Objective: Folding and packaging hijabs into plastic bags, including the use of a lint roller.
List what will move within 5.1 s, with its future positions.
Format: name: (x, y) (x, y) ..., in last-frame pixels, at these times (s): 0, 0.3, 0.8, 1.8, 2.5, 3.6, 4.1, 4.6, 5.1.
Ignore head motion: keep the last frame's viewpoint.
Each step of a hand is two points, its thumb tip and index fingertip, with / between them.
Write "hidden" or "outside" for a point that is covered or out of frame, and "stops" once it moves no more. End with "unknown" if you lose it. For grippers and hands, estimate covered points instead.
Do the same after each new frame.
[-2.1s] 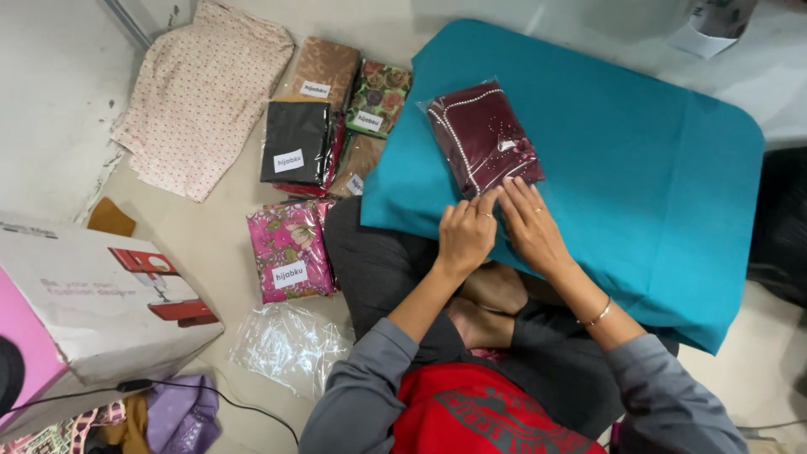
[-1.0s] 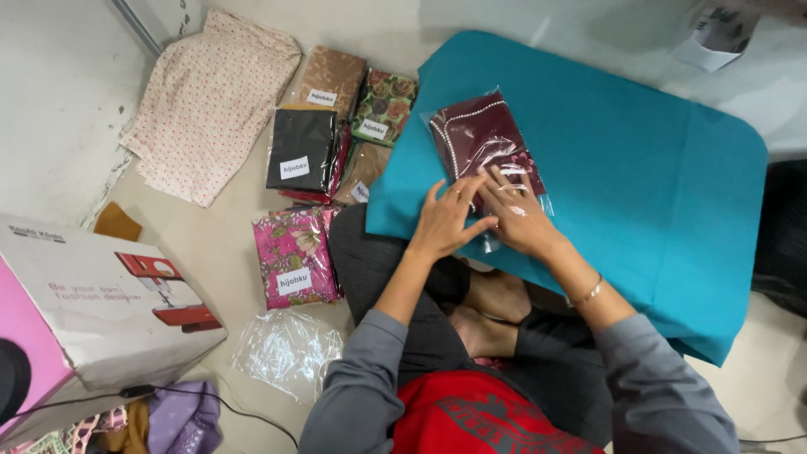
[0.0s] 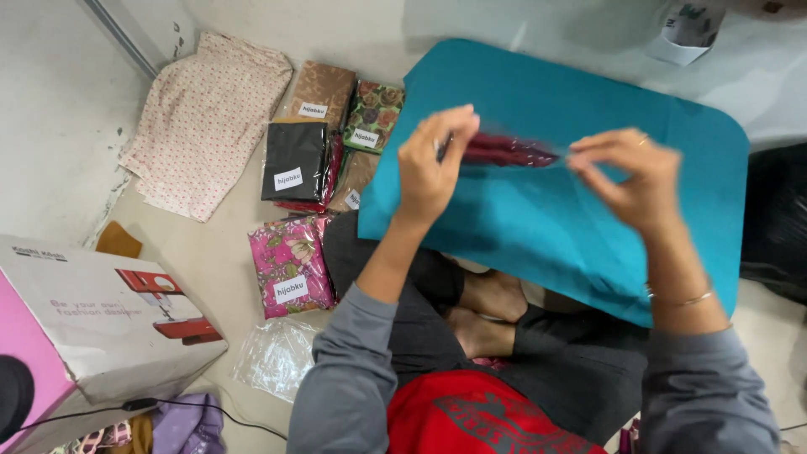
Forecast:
maroon hijab in clear plastic bag: (502, 149) (523, 203) (538, 110) (498, 178) (498, 172) (495, 182) (499, 191) (496, 196) (499, 200)
white hijabku label card: hidden hidden hidden hidden hidden (615, 248) (544, 226) (525, 217) (506, 217)
left hand: (475, 131)/(474, 124) (486, 90)/(491, 90) (499, 59)/(496, 64) (560, 185)/(542, 149) (548, 201)/(548, 160) (573, 249)/(575, 243) (565, 274)/(572, 253) (567, 280)/(579, 252) (565, 287)/(583, 248)
right hand: (572, 169)/(576, 165) (638, 122)/(642, 101) (626, 130)/(628, 127) (734, 82)/(729, 75) (666, 47)/(678, 33) (616, 243)/(614, 229) (543, 221)/(548, 209) (548, 227)/(543, 213) (532, 242)/(521, 221)

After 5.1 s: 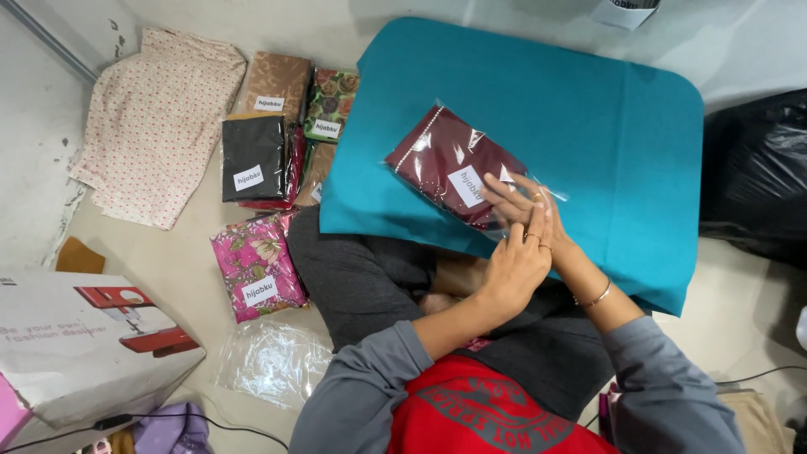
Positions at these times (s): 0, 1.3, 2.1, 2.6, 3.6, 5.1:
maroon hijab in clear plastic bag: (459, 169) (454, 164) (455, 164) (456, 165) (464, 168) (533, 158)
white hijabku label card: (468, 185) (451, 154) (449, 152) (443, 148) (449, 148) (502, 192)
left hand: (530, 250)/(544, 209) (531, 249)/(543, 213) (538, 251)/(558, 220) (538, 251)/(559, 222) (514, 185)/(532, 145) (487, 97)/(497, 102)
right hand: (496, 209)/(483, 188) (477, 184)/(454, 156) (472, 183)/(456, 156) (467, 182)/(446, 153) (572, 224)/(569, 207) (621, 135)/(612, 133)

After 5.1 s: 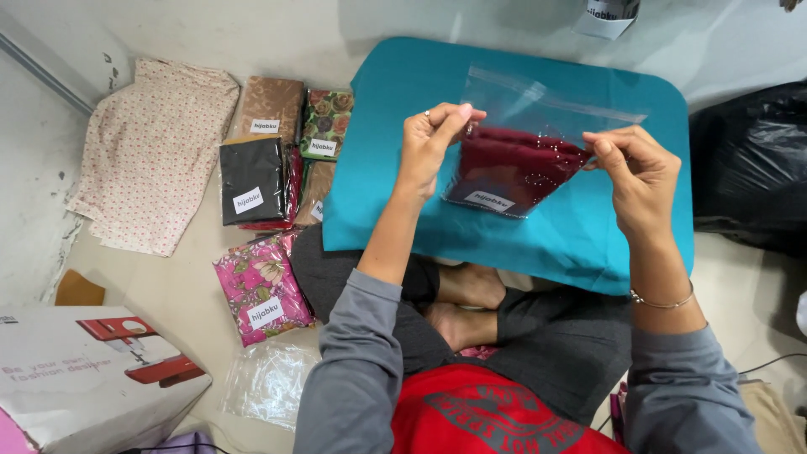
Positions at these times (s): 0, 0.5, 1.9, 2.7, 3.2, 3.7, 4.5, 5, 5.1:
maroon hijab in clear plastic bag: (517, 166) (515, 172) (504, 175) (225, 300) (260, 284) (258, 282) (265, 270) (275, 269) (274, 271)
white hijabku label card: (489, 201) (486, 206) (476, 212) (232, 333) (268, 310) (248, 312) (256, 301) (281, 290) (281, 291)
left hand: (468, 111)/(478, 115) (463, 113)/(470, 104) (472, 163)/(469, 139) (192, 269)/(191, 266) (229, 258)/(213, 262) (278, 246)/(236, 234) (284, 238)/(244, 226) (274, 229)/(240, 230) (273, 226)/(238, 227)
right hand: (598, 140)/(590, 138) (600, 145)/(601, 132) (557, 163)/(568, 157) (505, 203)/(498, 188) (521, 201)/(514, 196) (517, 205)/(511, 201) (518, 207)/(513, 201) (645, 236)/(638, 228) (666, 247)/(660, 240)

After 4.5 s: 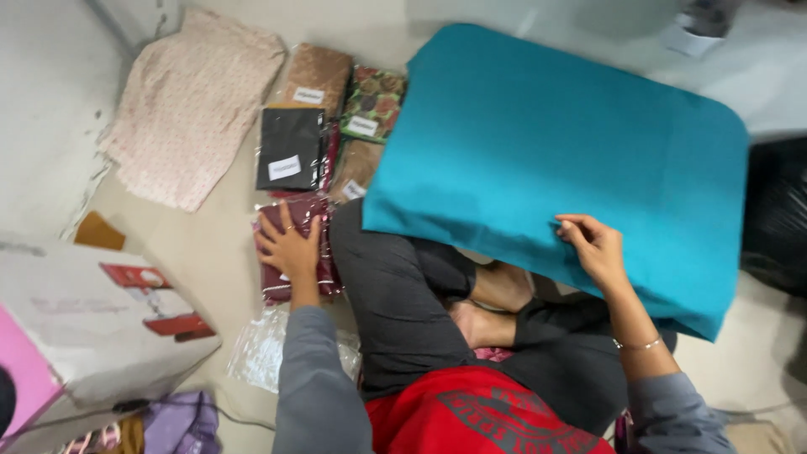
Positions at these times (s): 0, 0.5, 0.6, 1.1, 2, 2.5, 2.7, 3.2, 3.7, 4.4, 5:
maroon hijab in clear plastic bag: (298, 247) (309, 247) (307, 250) (317, 244) stops
white hijabku label card: (285, 276) (312, 270) (312, 271) (304, 276) stops
beige hijab: (729, 435) (729, 435) (729, 435) (729, 435) outside outside outside (628, 166) (591, 169) (591, 167) (591, 162)
left hand: (319, 217)/(282, 200) (311, 207)/(277, 203) (311, 204)/(275, 200) (405, 177)/(389, 155) (463, 198)/(456, 174) (473, 192)/(462, 164) (508, 191)/(504, 160) (491, 183)/(485, 165) (499, 120)/(493, 96) (522, 103)/(518, 101) (534, 130)/(533, 118)
right hand: (567, 223)/(561, 216) (698, 274)/(690, 265) (718, 289)/(711, 280) (767, 405)/(769, 409) (661, 452)/(668, 452) outside (769, 361)/(779, 348) (599, 211)/(617, 188) (653, 162)/(655, 157) (542, 110)/(545, 88) (556, 119)/(561, 113)

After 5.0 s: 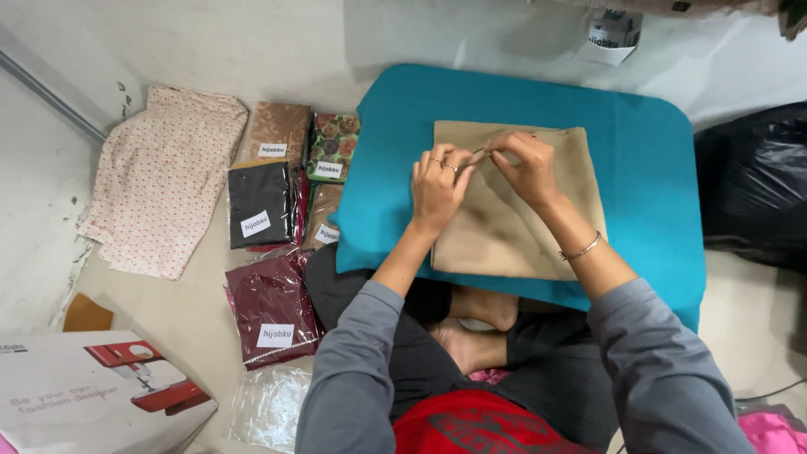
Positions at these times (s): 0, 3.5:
beige hijab: (517, 202) (524, 245)
left hand: (473, 167)/(469, 156) (336, 318)/(340, 319)
right hand: (492, 153)/(494, 148) (802, 394)/(788, 382)

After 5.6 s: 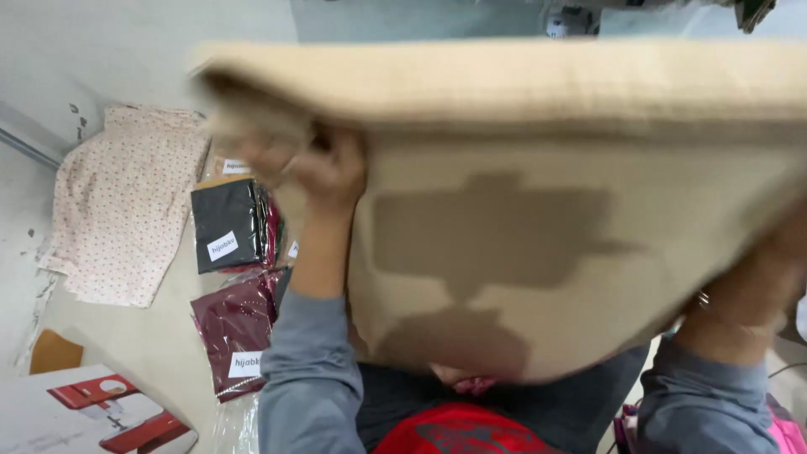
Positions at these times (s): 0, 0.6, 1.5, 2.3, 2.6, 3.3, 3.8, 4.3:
beige hijab: (530, 202) (486, 203) (489, 212) (490, 236) (490, 212) (486, 194) (497, 193) (497, 193)
left hand: (333, 119)/(263, 124) (398, 131)/(370, 89) (330, 282)/(306, 274) (317, 299)/(305, 296) (380, 250)/(367, 227) (413, 194)/(395, 158) (411, 189)/(387, 154) (398, 170)/(371, 143)
right hand: (771, 149)/outside (585, 149)/(622, 112) (633, 292)/(646, 286) (670, 297)/(689, 288) (599, 254)/(613, 231) (576, 116)/(596, 90) unknown

